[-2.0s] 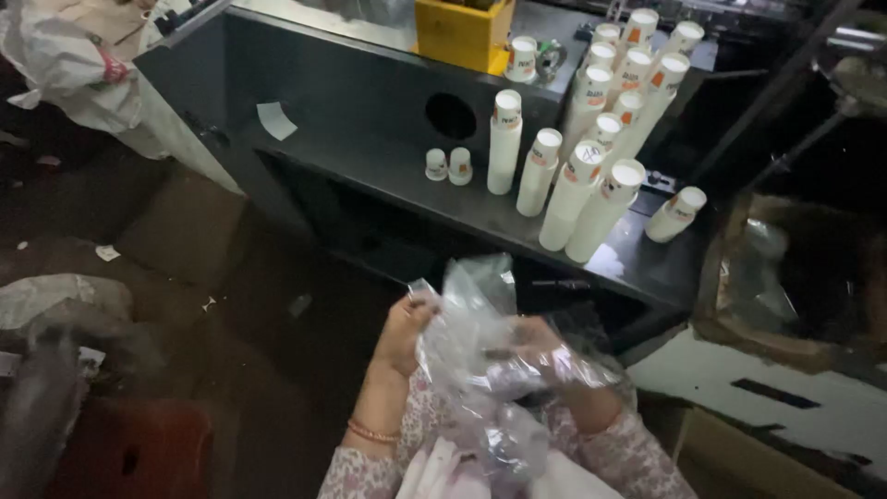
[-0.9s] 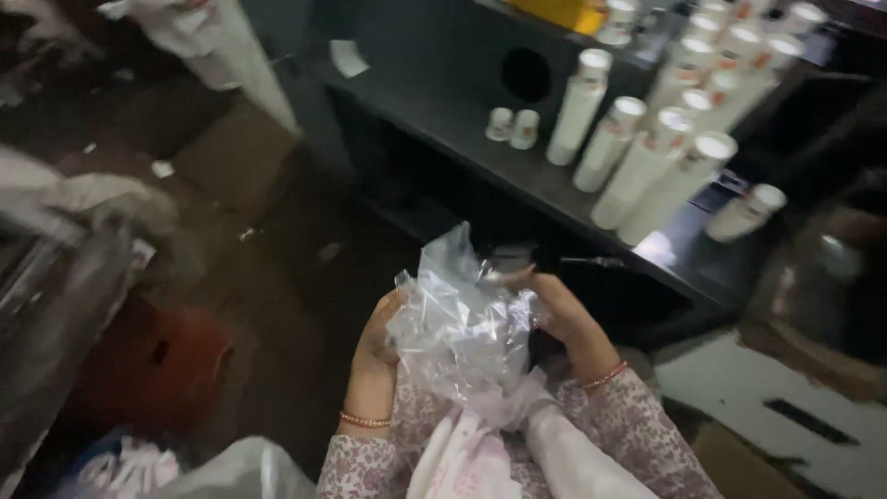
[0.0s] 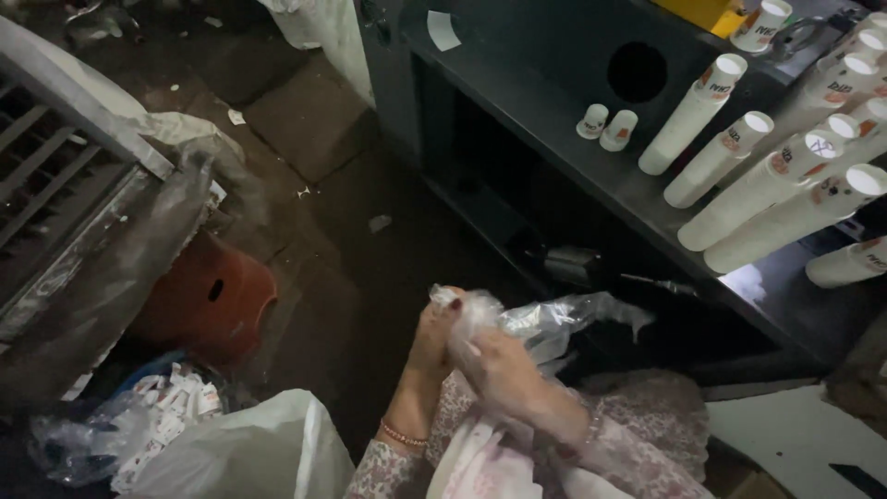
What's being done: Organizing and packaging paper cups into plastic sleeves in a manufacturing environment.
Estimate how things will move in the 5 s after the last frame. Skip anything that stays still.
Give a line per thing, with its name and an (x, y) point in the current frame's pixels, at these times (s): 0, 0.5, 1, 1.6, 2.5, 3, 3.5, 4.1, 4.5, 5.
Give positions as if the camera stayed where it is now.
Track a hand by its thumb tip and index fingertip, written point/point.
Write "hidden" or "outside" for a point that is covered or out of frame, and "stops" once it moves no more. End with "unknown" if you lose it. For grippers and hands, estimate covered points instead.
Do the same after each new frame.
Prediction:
bunch of clear plastic sleeves: (506, 340) (495, 349) (495, 351) (497, 345) (525, 351) (524, 353) (530, 366) (526, 356) (499, 347) (551, 348)
left hand: (458, 305)/(468, 301) (433, 286)/(452, 287) (436, 302)/(434, 287) (412, 297)/(408, 282) (492, 296)/(505, 302) (491, 294)/(484, 283) (529, 315)/(526, 313) (490, 310)/(493, 308) (452, 303)/(451, 300) (552, 306)/(549, 296)
right hand: (476, 363)/(472, 349) (604, 309)/(601, 291) (537, 319)/(531, 327) (599, 304)/(594, 313) (524, 354)/(514, 329) (617, 313)/(611, 300) (559, 335)/(556, 327) (643, 292)/(636, 292) (697, 254)/(686, 252) (577, 293)/(585, 282)

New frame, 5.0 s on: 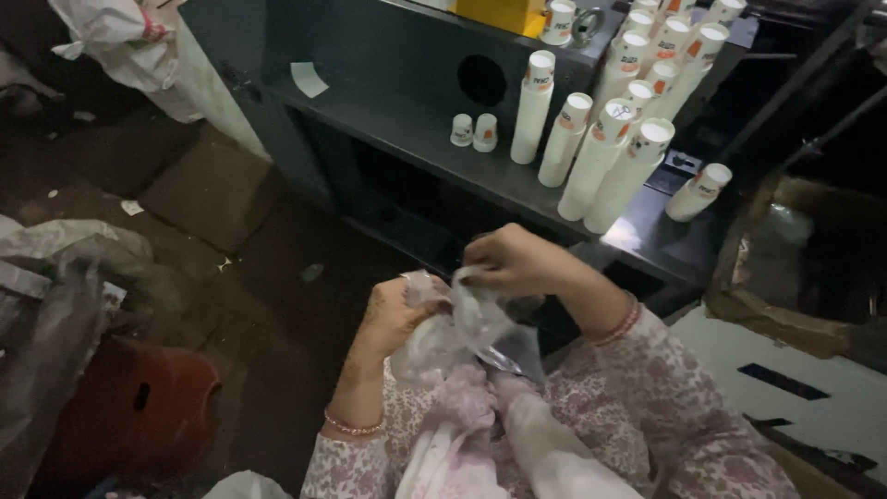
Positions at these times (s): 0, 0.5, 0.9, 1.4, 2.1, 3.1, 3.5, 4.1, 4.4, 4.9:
bunch of clear plastic sleeves: (460, 337) (447, 354) (442, 353) (454, 353) (626, 299) (794, 281) (760, 253) (779, 282) (805, 276) (827, 251)
left hand: (449, 299)/(449, 291) (387, 308)/(398, 312) (367, 306)/(370, 320) (374, 306)/(383, 305) (657, 264)/(658, 245) (797, 286)/(793, 282) (776, 261)/(781, 257) (761, 284)/(766, 273) (794, 259)/(802, 244) (805, 225)/(797, 224)
right hand: (467, 281)/(474, 270) (501, 270)/(498, 268) (498, 326)/(504, 325) (521, 337)/(536, 333) (584, 342)/(576, 322) (858, 321)/(847, 303) (746, 283)/(753, 276) (877, 278)/(874, 268) outside (883, 286)/outside

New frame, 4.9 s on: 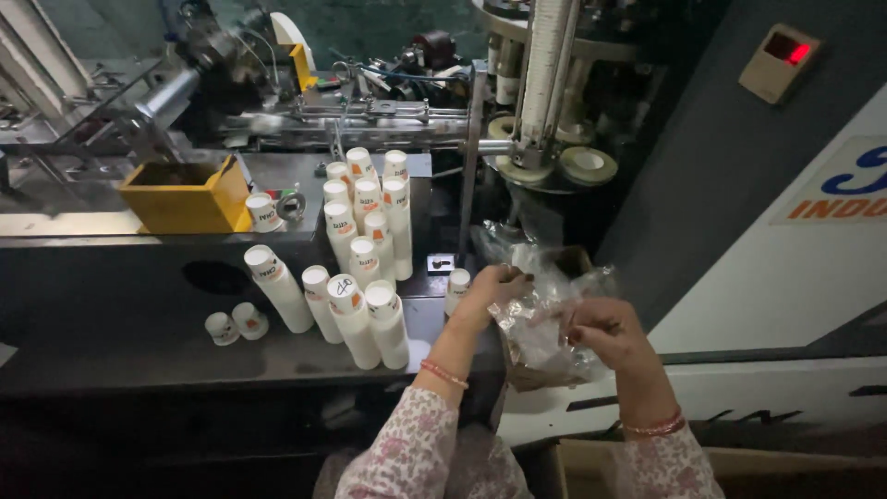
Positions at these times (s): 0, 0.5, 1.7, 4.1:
single clear plastic sleeve: (534, 326) (516, 349) (503, 401) (325, 426)
left hand: (528, 282)/(525, 281) (492, 329)/(495, 326) (456, 406)/(460, 404) (264, 386)/(292, 376)
right hand: (575, 331)/(586, 342) (548, 379)/(530, 368) (573, 367)/(566, 358) unknown

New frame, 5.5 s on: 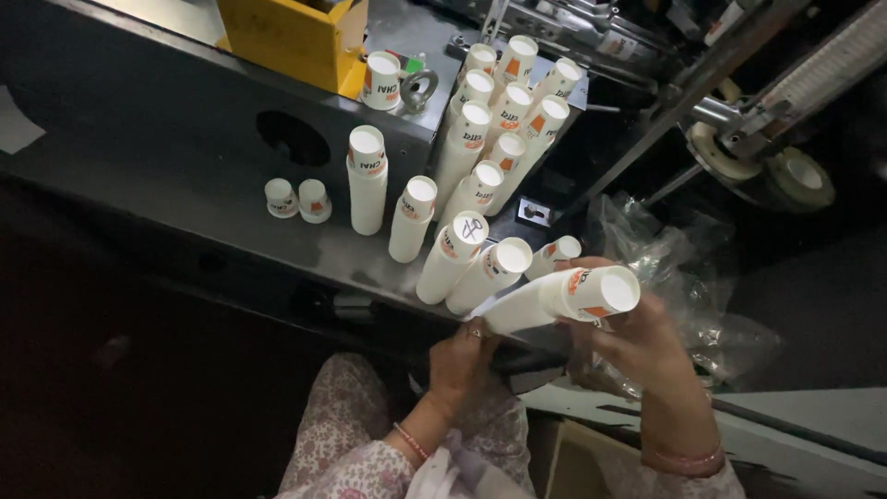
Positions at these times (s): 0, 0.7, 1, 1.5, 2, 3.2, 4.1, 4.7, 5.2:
single clear plastic sleeve: (492, 395) (482, 412) (489, 409) (491, 407) (502, 403) (543, 440) (527, 299) (550, 419) (546, 439)
tall stack of paper cups: (547, 301) (550, 293) (549, 292) (546, 285) (535, 286) (535, 286) (530, 293) (559, 439) (554, 459)
left hand: (499, 337)/(484, 327) (505, 338)/(515, 311) (510, 334)/(525, 306) (516, 325)/(529, 299) (512, 334)/(515, 322) (526, 380)/(523, 382) (494, 304)/(497, 298) (543, 313)/(545, 295) (572, 404)/(575, 394)
right hand: (565, 327)/(568, 273) (559, 317)/(569, 267) (556, 318)/(568, 271) (543, 307)/(556, 263) (581, 257)/(602, 232) (557, 387)/(548, 393) (531, 262)/(527, 255) (570, 330)/(568, 331) (530, 417)/(530, 406)

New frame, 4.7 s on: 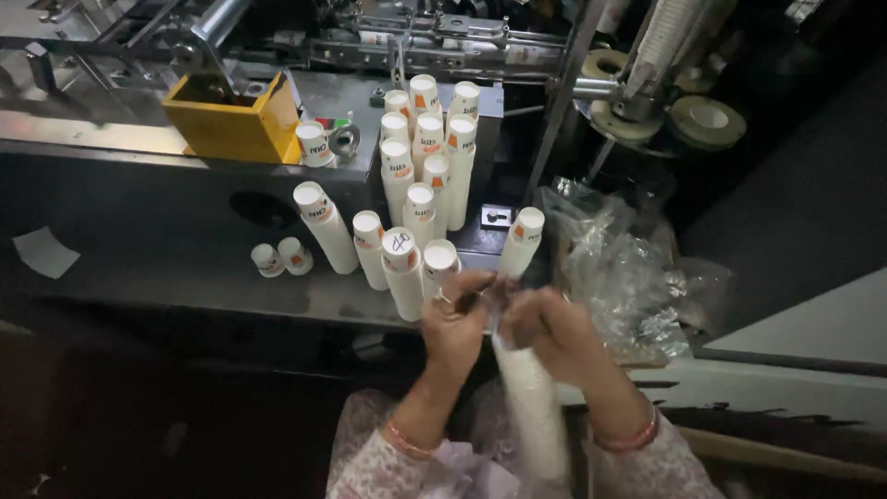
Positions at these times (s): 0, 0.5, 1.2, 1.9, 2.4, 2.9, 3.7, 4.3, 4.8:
bunch of clear plastic sleeves: (626, 274) (626, 274) (626, 274) (626, 274) (626, 274) (626, 274) (622, 286) (661, 281) (631, 283)
single clear plastic sleeve: (527, 395) (519, 412) (518, 414) (507, 409) (533, 429) (836, 464) hidden hidden hidden
tall stack of paper cups: (531, 409) (520, 425) (515, 416) (504, 409) (535, 431) (832, 459) hidden hidden hidden
single clear plastic sleeve: hidden hidden hidden hidden hidden hidden hidden (617, 333) (525, 353)
left hand: (499, 300)/(495, 284) (519, 370)/(523, 360) (522, 390)/(527, 399) (512, 398)/(511, 386) (536, 409)/(533, 402) (576, 401)/(563, 400) (528, 381)/(525, 375) (582, 331)/(594, 326) (515, 341)/(509, 341)
right hand: (527, 309)/(525, 311) (514, 400)/(510, 389) (529, 371)/(528, 361) (519, 397)/(517, 376) (556, 402)/(560, 399) outside (664, 209)/(658, 210) (686, 314)/(683, 315) (621, 358)/(609, 309)

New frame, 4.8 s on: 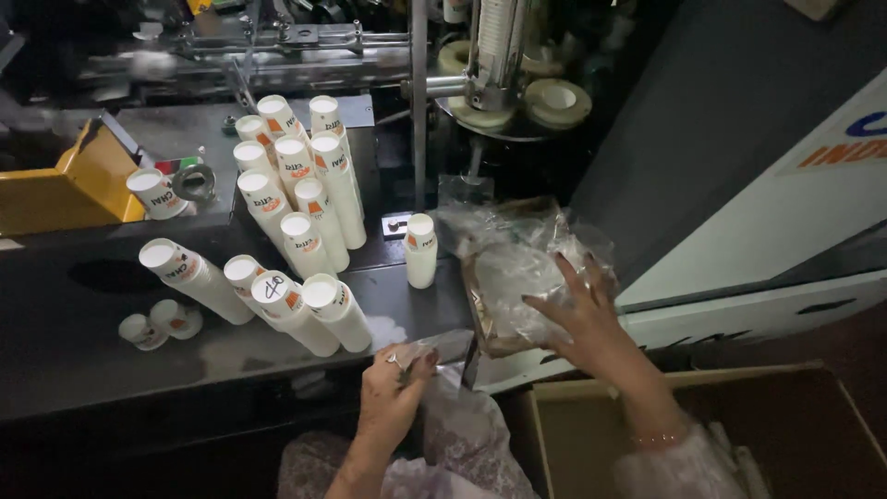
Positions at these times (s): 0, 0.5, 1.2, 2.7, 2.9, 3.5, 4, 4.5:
bunch of clear plastic sleeves: (534, 270) (515, 258) (512, 275) (496, 271) stops
short stack of paper cups: (420, 251) (420, 251) (420, 251) (420, 251) (416, 248) (393, 209) (286, 184) (382, 215)
single clear plastic sleeve: (446, 367) (447, 378) (442, 366) (405, 437) (395, 442) (398, 431) (399, 430) (417, 428)
medium stack of paper cups: (306, 245) (306, 245) (306, 245) (306, 245) (306, 245) (306, 245) (289, 249) (384, 289)
left hand: (433, 358)/(429, 358) (431, 369)/(429, 363) (429, 361)/(437, 362) (378, 426)/(366, 429) (356, 430)/(351, 434) (342, 427)/(350, 414) (352, 419)/(359, 407) (390, 395)/(390, 394)
right hand: (542, 344)/(520, 299) (507, 306)/(485, 270) (524, 297)/(502, 270) (396, 278)/(384, 259) (412, 228)/(424, 195) (366, 243)/(379, 208) (276, 232)/(270, 189) (381, 270)/(364, 225)

